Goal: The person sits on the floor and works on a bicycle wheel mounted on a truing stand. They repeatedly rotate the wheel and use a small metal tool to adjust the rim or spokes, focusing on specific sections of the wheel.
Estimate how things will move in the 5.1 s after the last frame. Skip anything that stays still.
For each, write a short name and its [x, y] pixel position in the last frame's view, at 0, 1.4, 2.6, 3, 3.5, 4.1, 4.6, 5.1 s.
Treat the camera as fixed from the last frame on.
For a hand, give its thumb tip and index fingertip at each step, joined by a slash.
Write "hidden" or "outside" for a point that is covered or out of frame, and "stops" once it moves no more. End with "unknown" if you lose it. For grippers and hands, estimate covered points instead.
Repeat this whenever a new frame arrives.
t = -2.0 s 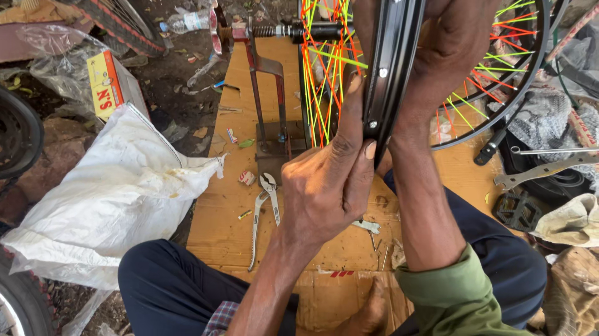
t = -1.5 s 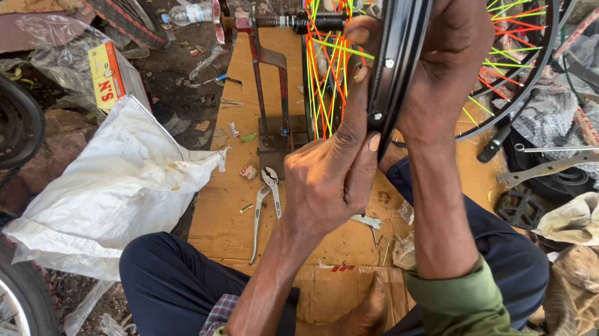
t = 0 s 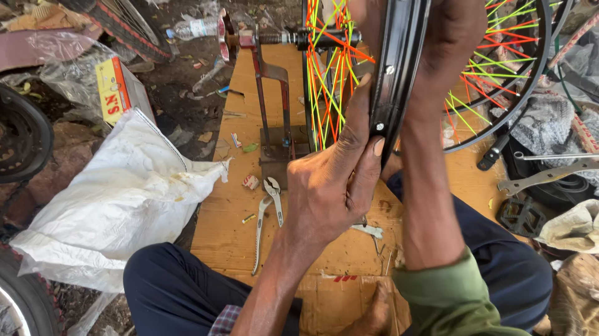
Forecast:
black bicycle wheel with neon spokes: [373, 65] [370, 72] [372, 71] [377, 68] [382, 72] [374, 72] [378, 69] [385, 55]
left hand: [376, 141]/[357, 92] [388, 127]/[354, 64] [372, 147]/[356, 95] [375, 145]/[362, 93] [386, 145]/[366, 90] [375, 144]/[362, 96] [373, 142]/[361, 94] [384, 95]/[361, 47]
right hand: [397, 12]/outside [416, 5]/outside [409, 11]/[420, 16] [382, 32]/[402, 30] [390, 32]/[392, 26] [413, 23]/[424, 12] [386, 25]/[397, 10] [384, 70]/[391, 44]

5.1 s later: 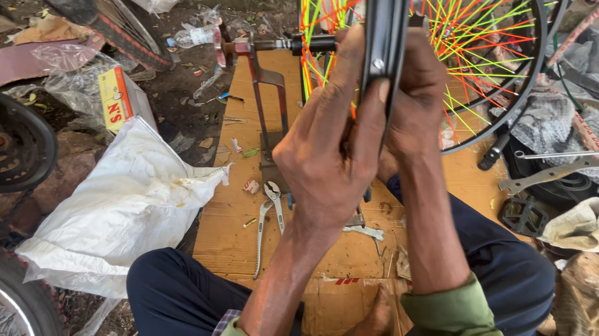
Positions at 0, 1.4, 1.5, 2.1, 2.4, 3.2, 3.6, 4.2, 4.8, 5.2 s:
black bicycle wheel with neon spokes: [371, 58] [372, 67] [366, 71] [369, 63] [372, 64] [367, 66] [370, 65] [367, 76] [363, 73] [368, 68]
small round metal spoke wrench: hidden hidden hidden [354, 40] [355, 38] [358, 33] [356, 45] [354, 60] [359, 37] [357, 36]
left hand: [372, 97]/[346, 51] [380, 121]/[338, 61] [373, 148]/[332, 97] [369, 128]/[344, 68] [373, 120]/[346, 50] [369, 119]/[343, 56] [372, 116]/[345, 57] [371, 158]/[348, 106] [367, 152]/[344, 98] [367, 142]/[347, 91]
right hand: [375, 71]/[381, 45] [368, 65]/[393, 61] [365, 56]/[394, 32] [368, 58]/[379, 31] [388, 29]/[365, 29] [359, 56]/[399, 50] [368, 60]/[388, 78] [362, 79]/[358, 59] [341, 43]/[398, 46] [365, 51]/[385, 25]

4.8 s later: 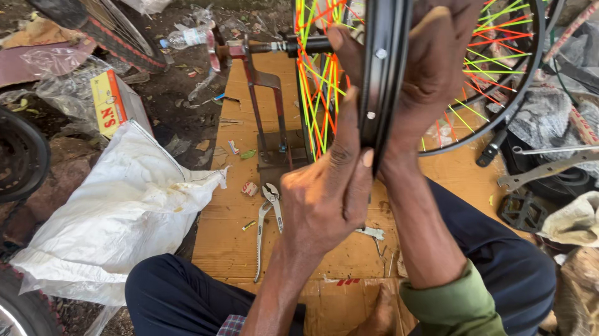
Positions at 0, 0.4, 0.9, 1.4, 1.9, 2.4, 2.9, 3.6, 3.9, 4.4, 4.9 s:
black bicycle wheel with neon spokes: [363, 71] [368, 65] [366, 58] [365, 63] [368, 65] [372, 64] [368, 68] [371, 55] [373, 52] [373, 48] [369, 61]
left hand: [367, 150]/[345, 96] [367, 140]/[347, 89] [375, 97]/[346, 39] [364, 153]/[346, 99] [366, 152]/[349, 98] [365, 150]/[351, 100] [364, 154]/[349, 98] [374, 97]/[347, 36] [371, 82]/[347, 29] [375, 86]/[350, 36] [370, 106]/[335, 49]
right hand: [340, 41]/[397, 43] [365, 48]/[384, 22] [369, 25]/[382, 7] [373, 40]/[357, 23] [360, 35]/[403, 16] [347, 46]/[386, 7] [367, 55]/[354, 20] [387, 41]/[392, 22] [388, 47]/[365, 55] [361, 54]/[397, 64] [371, 58]/[396, 52]

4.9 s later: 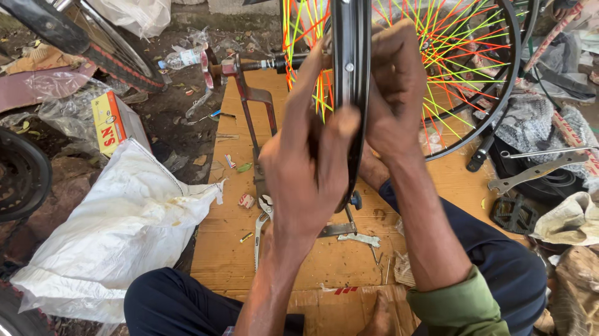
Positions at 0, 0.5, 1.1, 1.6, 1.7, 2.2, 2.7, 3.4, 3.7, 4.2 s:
left hand: [345, 117]/[309, 67] [350, 142]/[323, 93] [356, 120]/[324, 66] [350, 128]/[324, 72] [352, 128]/[327, 78] [350, 125]/[326, 70] [354, 85]/[315, 24] [350, 148]/[324, 102] [348, 146]/[323, 98] [349, 152]/[325, 104]
right hand: [347, 72]/[369, 66] [338, 79]/[346, 55] [332, 70]/[367, 57] [337, 79]/[369, 46] [319, 77]/[342, 46] [339, 80]/[324, 56] [361, 39]/[376, 27] [349, 45]/[335, 38] [312, 50]/[370, 60] [356, 73]/[373, 65]

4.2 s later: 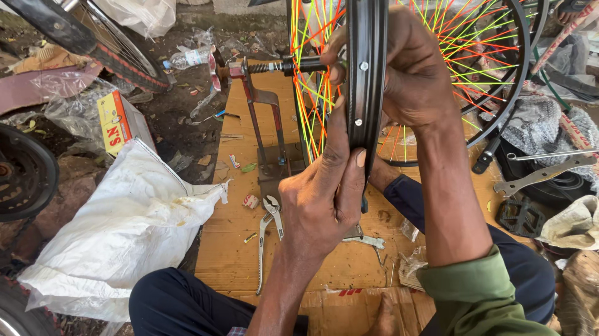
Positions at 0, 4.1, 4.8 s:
left hand: [356, 153]/[333, 105] [291, 159]/[312, 184] [373, 139]/[326, 150]

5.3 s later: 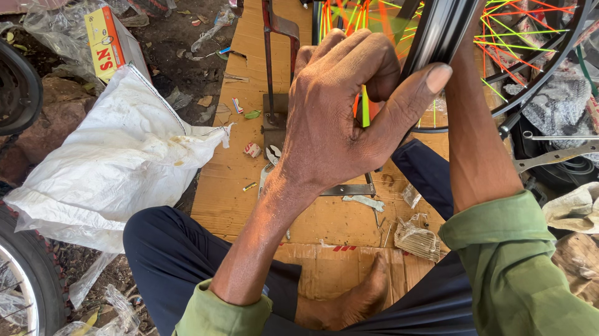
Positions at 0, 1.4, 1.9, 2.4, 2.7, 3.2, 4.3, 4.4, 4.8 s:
black bicycle wheel with neon spokes: [402, 42] [396, 47] [395, 39] [384, 58] [382, 55] [386, 52] [399, 39] [400, 37] [396, 34]
left hand: [441, 84]/[374, 106] [436, 80]/[390, 99] [434, 79]/[401, 94] [420, 103]/[381, 111] [378, 181]/[353, 151] [384, 169]/[368, 144] [396, 141]/[393, 80] [395, 143]/[394, 82] [390, 140]/[388, 74]
right hand: outside/[429, 4] outside [476, 6]/[477, 13] [390, 123]/[410, 87] [394, 123]/[415, 84] [397, 82]/[411, 53] outside outside outside/[457, 12]

